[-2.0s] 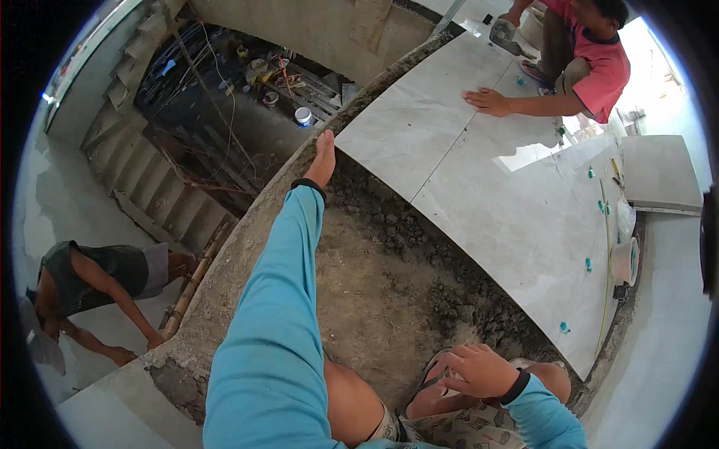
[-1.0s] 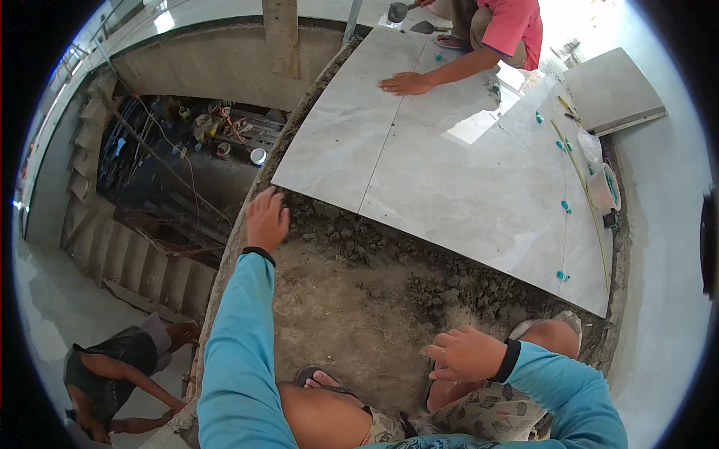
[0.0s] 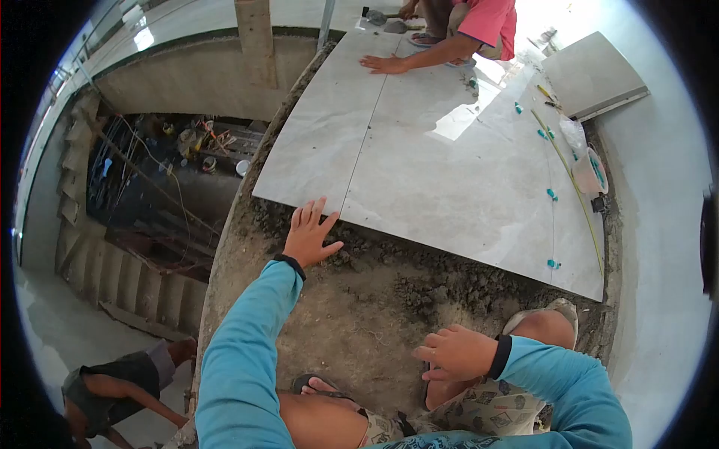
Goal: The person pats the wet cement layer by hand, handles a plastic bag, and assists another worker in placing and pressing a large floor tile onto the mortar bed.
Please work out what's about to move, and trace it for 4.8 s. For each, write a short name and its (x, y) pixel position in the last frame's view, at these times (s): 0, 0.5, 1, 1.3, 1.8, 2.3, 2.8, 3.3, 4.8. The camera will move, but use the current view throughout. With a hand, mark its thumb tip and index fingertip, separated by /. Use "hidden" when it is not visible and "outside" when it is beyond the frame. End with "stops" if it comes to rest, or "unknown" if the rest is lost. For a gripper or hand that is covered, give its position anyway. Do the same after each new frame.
left hand: (339, 243)/(335, 214) (339, 245)/(337, 215) (338, 246)/(337, 215) (328, 246)/(332, 215) (319, 244)/(316, 209) (304, 236)/(305, 215) (296, 239)/(293, 235) (297, 251)/(288, 250) (286, 262)/(294, 254)
right hand: (427, 377)/(423, 354) (427, 378)/(421, 354) (437, 324)/(430, 304) (483, 161)/(491, 144) (445, 232)/(440, 219) (423, 368)/(412, 341) (440, 372)/(426, 342) (438, 377)/(424, 348) (440, 383)/(431, 355)

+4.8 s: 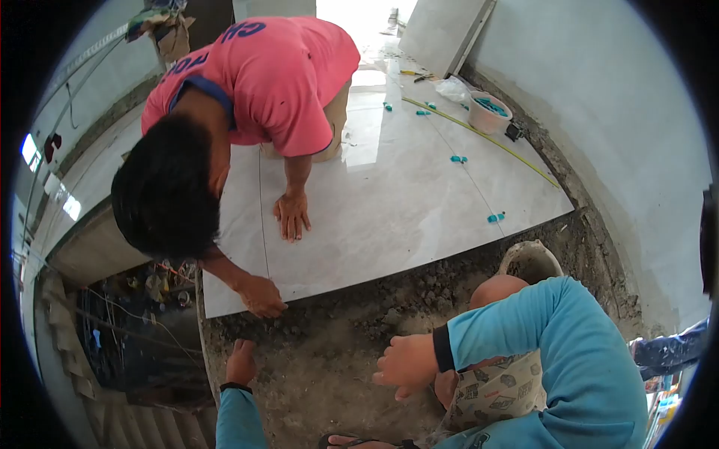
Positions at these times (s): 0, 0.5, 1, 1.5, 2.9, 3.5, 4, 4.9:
left hand: (253, 357)/(255, 348) (277, 363)/(281, 355) (281, 362)/(277, 362) (278, 360)/(273, 361) stops

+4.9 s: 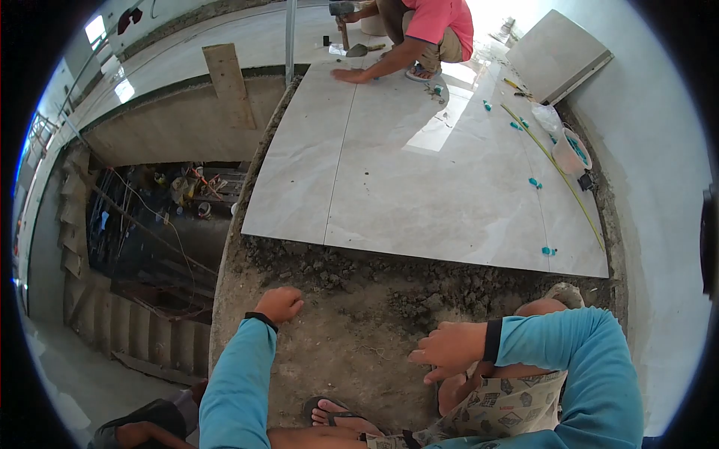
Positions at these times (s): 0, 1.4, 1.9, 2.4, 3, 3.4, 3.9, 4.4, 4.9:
left hand: (301, 304)/(295, 302) (320, 263)/(318, 236) (323, 264)/(323, 238) (320, 267)/(313, 240) (324, 266)/(313, 239) (332, 266)/(321, 238) stops
right hand: (430, 381)/(416, 358) (410, 360)/(406, 342) (400, 356)/(395, 339) (400, 355)/(393, 337) (414, 358)/(408, 339) (429, 354)/(416, 340) (427, 359)/(418, 340) stops

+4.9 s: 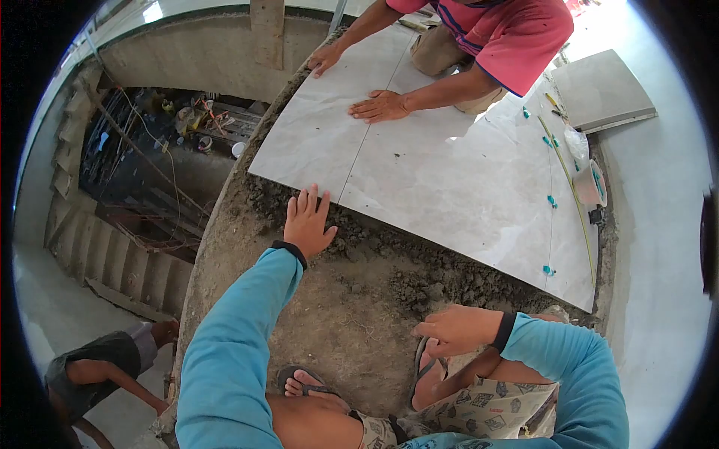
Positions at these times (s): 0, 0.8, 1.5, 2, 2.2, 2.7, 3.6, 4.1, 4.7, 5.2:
narrow light grey floor tile: (328, 108) (328, 108) (329, 108) (329, 105) (330, 106) (329, 106) (333, 100) (333, 100) (337, 91) (335, 97)
right hand: (427, 356)/(421, 334) (427, 356)/(420, 333) (426, 354)/(417, 332) (427, 352)/(418, 332) (425, 354)/(420, 332) (426, 353)/(416, 331) (425, 352)/(416, 331) (425, 352)/(416, 331) (415, 286)/(445, 304) (444, 275)/(471, 305)

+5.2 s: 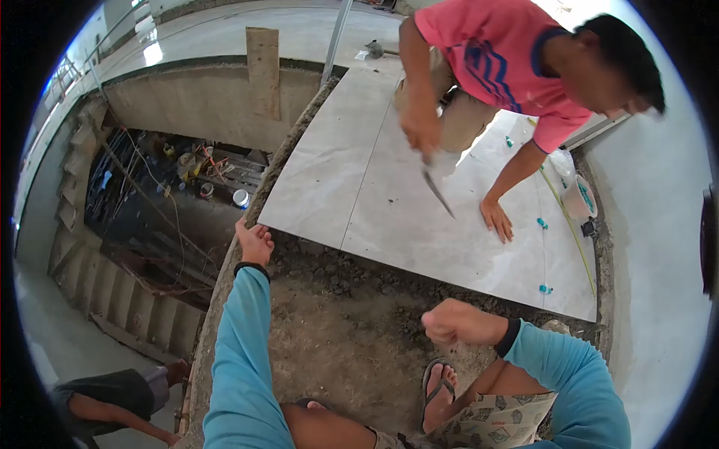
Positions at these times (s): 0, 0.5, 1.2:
narrow light grey floor tile: (331, 152) (347, 155) (346, 157)
right hand: (433, 302)/(460, 325) (413, 379)/(418, 362) (357, 430)/(346, 414)

